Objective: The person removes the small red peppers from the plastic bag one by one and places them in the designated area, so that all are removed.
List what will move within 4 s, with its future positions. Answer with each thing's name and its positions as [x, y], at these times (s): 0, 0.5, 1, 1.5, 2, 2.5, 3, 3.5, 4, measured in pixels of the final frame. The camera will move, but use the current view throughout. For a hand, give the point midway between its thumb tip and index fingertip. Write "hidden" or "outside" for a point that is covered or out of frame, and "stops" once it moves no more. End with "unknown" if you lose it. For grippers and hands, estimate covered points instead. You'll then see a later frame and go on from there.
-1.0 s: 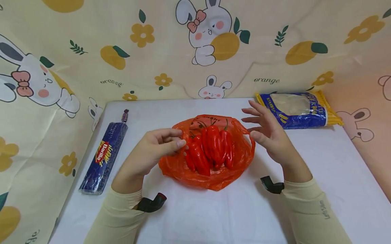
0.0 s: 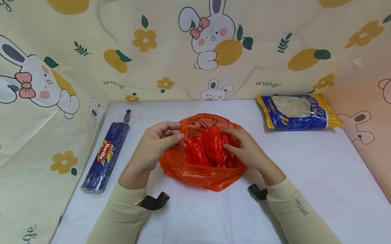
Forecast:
small red pepper: [225, 144] [225, 145] [224, 147] [224, 145] [229, 143] [248, 142] [264, 153] [264, 160] [262, 163]
right hand: [226, 137] [225, 138] [223, 139] [226, 134] [235, 129] [253, 127] [267, 137] [264, 146] [264, 150]

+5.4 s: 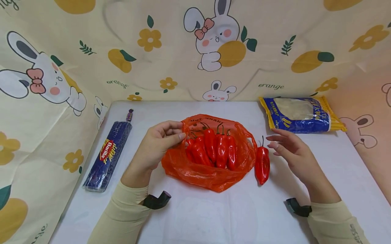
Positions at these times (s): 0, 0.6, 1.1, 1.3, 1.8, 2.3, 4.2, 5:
small red pepper: [222, 150] [222, 150] [222, 150] [222, 150] [221, 150] [221, 150] [223, 148] [251, 146]
right hand: [275, 136] [256, 135] [232, 139] [227, 139] [221, 145] [220, 146] [227, 140] [255, 137]

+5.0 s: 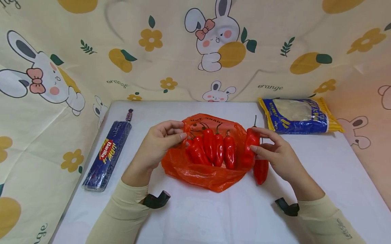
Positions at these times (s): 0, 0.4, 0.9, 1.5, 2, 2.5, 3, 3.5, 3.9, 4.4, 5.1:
small red pepper: [251, 146] [267, 146] [282, 157] [279, 170] stops
right hand: [254, 137] [272, 136] [283, 145] [277, 156] [276, 154] [283, 142] [274, 131] [255, 125] [238, 127] [227, 140] [227, 145]

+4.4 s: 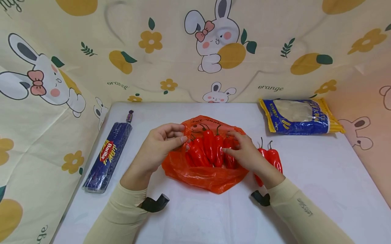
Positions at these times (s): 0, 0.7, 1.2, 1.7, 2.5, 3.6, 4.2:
small red pepper: [229, 153] [228, 154] [229, 154] [229, 154] [255, 152] [293, 162] [288, 169]
right hand: [228, 141] [227, 146] [228, 146] [230, 145] [254, 145] [293, 152] [288, 157]

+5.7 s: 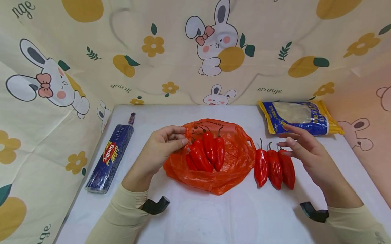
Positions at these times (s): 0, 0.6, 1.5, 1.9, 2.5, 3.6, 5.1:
small red pepper: [219, 153] [219, 153] [219, 151] [218, 151] [221, 153] [230, 151] [280, 155]
right hand: [288, 133] [249, 136] [220, 138] [219, 144] [220, 144] [231, 142] [281, 144]

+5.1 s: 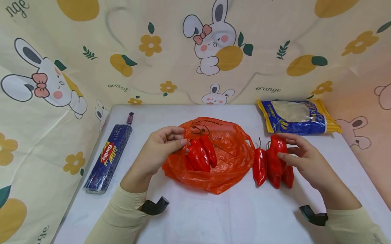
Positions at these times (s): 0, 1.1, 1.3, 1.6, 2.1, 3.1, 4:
small red pepper: [278, 155] [298, 169] stops
right hand: [280, 143] [299, 156] [299, 156] [301, 155] [308, 146] [263, 142] [217, 139]

